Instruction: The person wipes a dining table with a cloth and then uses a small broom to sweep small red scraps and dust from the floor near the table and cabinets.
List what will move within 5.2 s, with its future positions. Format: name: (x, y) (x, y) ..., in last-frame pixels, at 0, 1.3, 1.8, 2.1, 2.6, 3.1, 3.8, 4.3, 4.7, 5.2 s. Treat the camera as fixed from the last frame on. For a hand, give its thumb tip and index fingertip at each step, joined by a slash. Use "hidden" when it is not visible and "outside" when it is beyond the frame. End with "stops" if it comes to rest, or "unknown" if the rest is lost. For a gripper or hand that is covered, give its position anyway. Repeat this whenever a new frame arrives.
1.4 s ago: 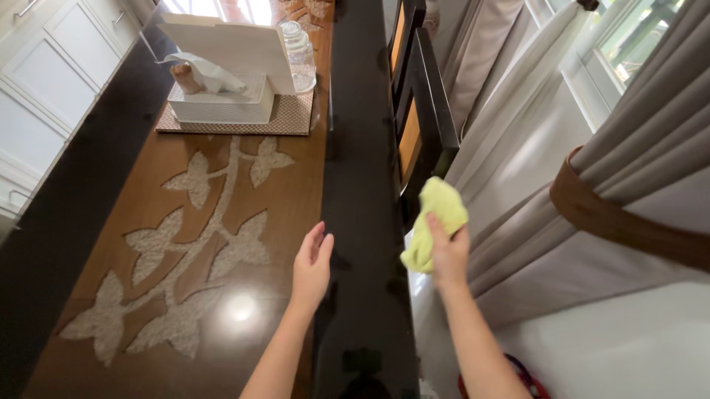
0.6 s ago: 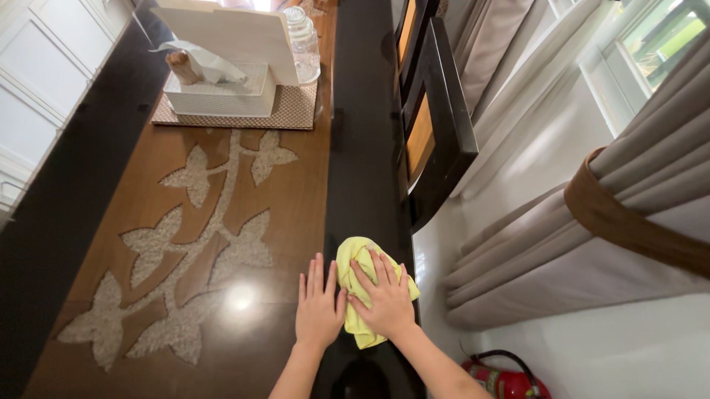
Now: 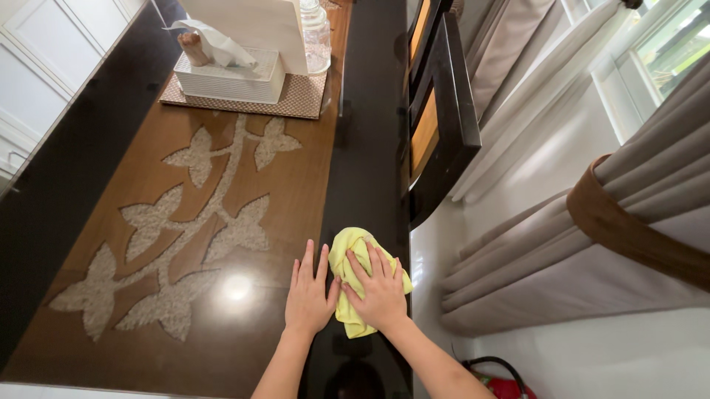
yellow cleaning cloth: (364, 279) (356, 351) (387, 357) (380, 356) (382, 294) (348, 276) (71, 348) (167, 354) (330, 347) (361, 358)
left hand: (338, 278)/(323, 247) (299, 355)/(292, 322) (294, 372)/(284, 332) (294, 372)/(283, 334) (290, 372)/(279, 332) (198, 371)/(199, 342) outside/(12, 363) (69, 375)/(82, 351) (150, 362)/(133, 330) (153, 367)/(142, 334)
right hand: (343, 284)/(349, 251) (345, 380)/(347, 341) (380, 381)/(412, 358) (359, 368)/(404, 350) (331, 300)/(373, 272) (322, 286)/(322, 256) (29, 377)/(17, 357) (146, 380)/(114, 361) (308, 376)/(297, 348) (328, 376)/(330, 343)

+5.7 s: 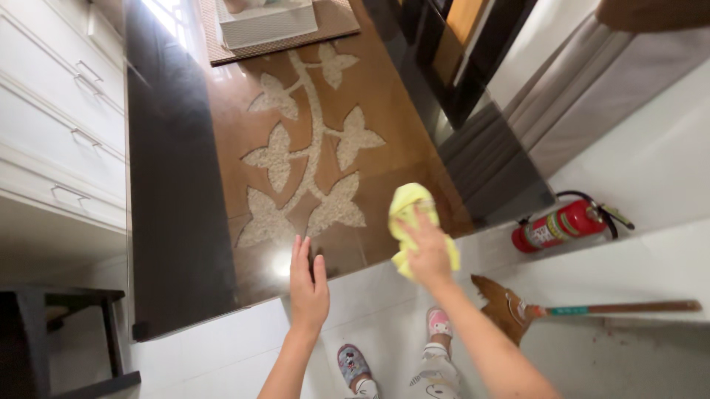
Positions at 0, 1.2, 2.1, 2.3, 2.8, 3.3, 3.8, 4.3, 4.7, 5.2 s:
yellow cleaning cloth: (419, 231) (413, 199) stops
small broom with wooden handle: (568, 310) (568, 310) (587, 312) (578, 310) (563, 317) (566, 308) (569, 249) (575, 186) (557, 153) (526, 117)
left hand: (319, 259)/(307, 239) (463, 268)/(454, 247) (615, 300)/(604, 280) (601, 296)/(591, 278) (603, 298)/(593, 282) (637, 301)/(621, 278) (626, 273)/(624, 282) (642, 168)/(655, 178) (603, 140)/(608, 146) (579, 97)/(586, 104)
right hand: (411, 247)/(398, 219) (512, 261)/(508, 238) (677, 319)/(696, 304) (680, 319)/(691, 299) (639, 321)/(649, 322) (650, 302)/(651, 298) (695, 250)/(699, 247) outside/(703, 155) (704, 107)/(671, 119) (577, 103)/(557, 121)

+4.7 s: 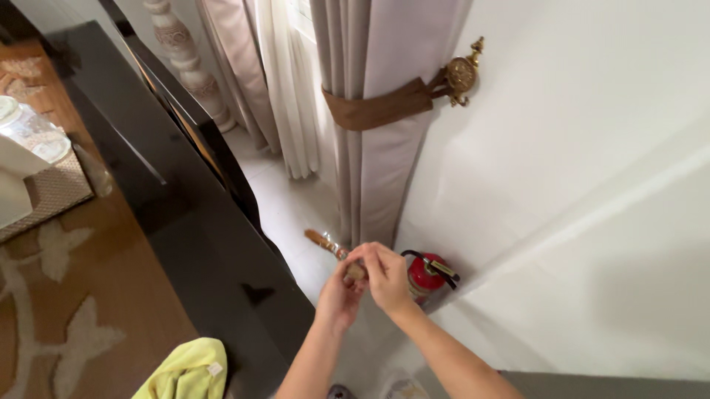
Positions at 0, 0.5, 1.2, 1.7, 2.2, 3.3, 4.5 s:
small broom with wooden handle: (344, 255) (309, 201) (289, 147) (277, 130) (264, 125) (240, 127) (239, 136)
left hand: (346, 258)/(356, 259) (307, 225)/(321, 225) (301, 167)/(308, 169) (293, 154)/(300, 156) (272, 147)/(278, 151) (258, 150)/(265, 152) (265, 160)/(267, 161)
right hand: (366, 246)/(353, 257) (320, 219)/(316, 237) (301, 180)/(303, 187) (286, 153)/(288, 161) (276, 156)/(275, 160) (261, 159)/(268, 158) (264, 155)/(265, 155)

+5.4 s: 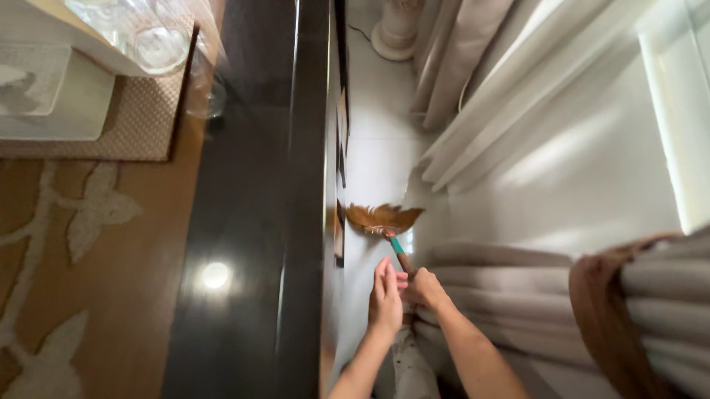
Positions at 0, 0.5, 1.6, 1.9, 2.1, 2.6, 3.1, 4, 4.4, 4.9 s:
small broom with wooden handle: (396, 245) (394, 293) (417, 277) (399, 325) (383, 356) outside outside outside outside outside
left hand: (389, 269)/(390, 258) (366, 291)/(371, 277) (384, 330)/(387, 318) outside/(376, 395) outside outside outside outside outside outside
right hand: (402, 291)/(412, 287) (403, 300)/(406, 301) (421, 313)/(423, 306) (403, 359)/(408, 355) (388, 388)/(390, 369) outside outside outside outside outside

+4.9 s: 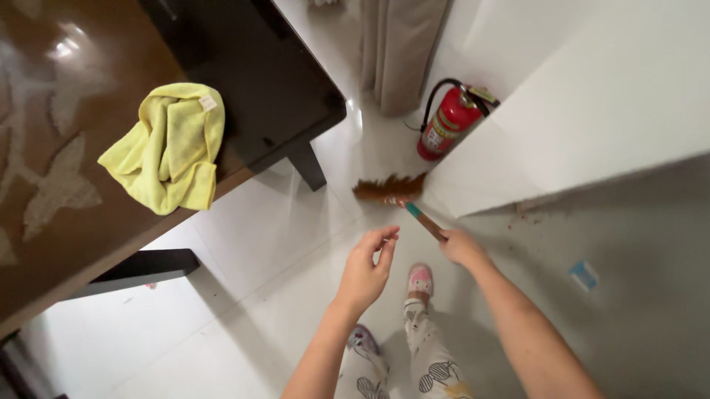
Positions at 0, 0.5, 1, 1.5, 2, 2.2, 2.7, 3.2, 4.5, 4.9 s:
small broom with wooden handle: (413, 209) (409, 250) (356, 273) (512, 284) (479, 312) (458, 302) (582, 313) outside outside outside
left hand: (392, 241)/(396, 228) (382, 285)/(389, 271) (400, 317)/(404, 300) (500, 351)/(501, 330) (560, 367)/(563, 350) (562, 372)/(563, 352) (584, 393)/(581, 373) outside/(593, 386) outside outside
right hand: (439, 241)/(438, 229) (432, 275)/(426, 265) (390, 301)/(383, 296) (547, 314)/(533, 303) (530, 364)/(507, 333) (508, 347)/(499, 346) (599, 333)/(587, 326) (647, 371)/(643, 362) outside outside

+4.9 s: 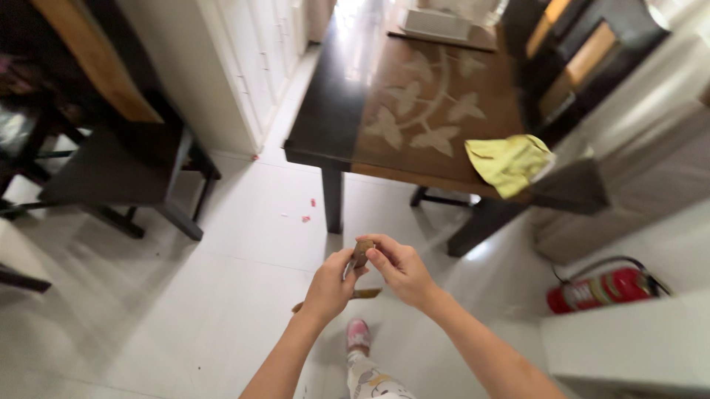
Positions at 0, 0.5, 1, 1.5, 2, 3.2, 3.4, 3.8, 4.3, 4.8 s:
small broom with wooden handle: (351, 273) (290, 205) (240, 156) (248, 95) (213, 44) outside outside outside outside outside
left hand: (357, 267)/(360, 254) (292, 174)/(286, 172) (268, 118)/(263, 115) (253, 84)/(242, 78) (222, 40)/(221, 33) (270, 2)/outside outside outside outside outside
right hand: (371, 251)/(358, 243) (316, 165)/(308, 167) (305, 114)/(300, 118) (288, 101)/(283, 102) (239, 67)/(235, 70) (285, 16)/(276, 18) outside/(287, 2) outside outside outside

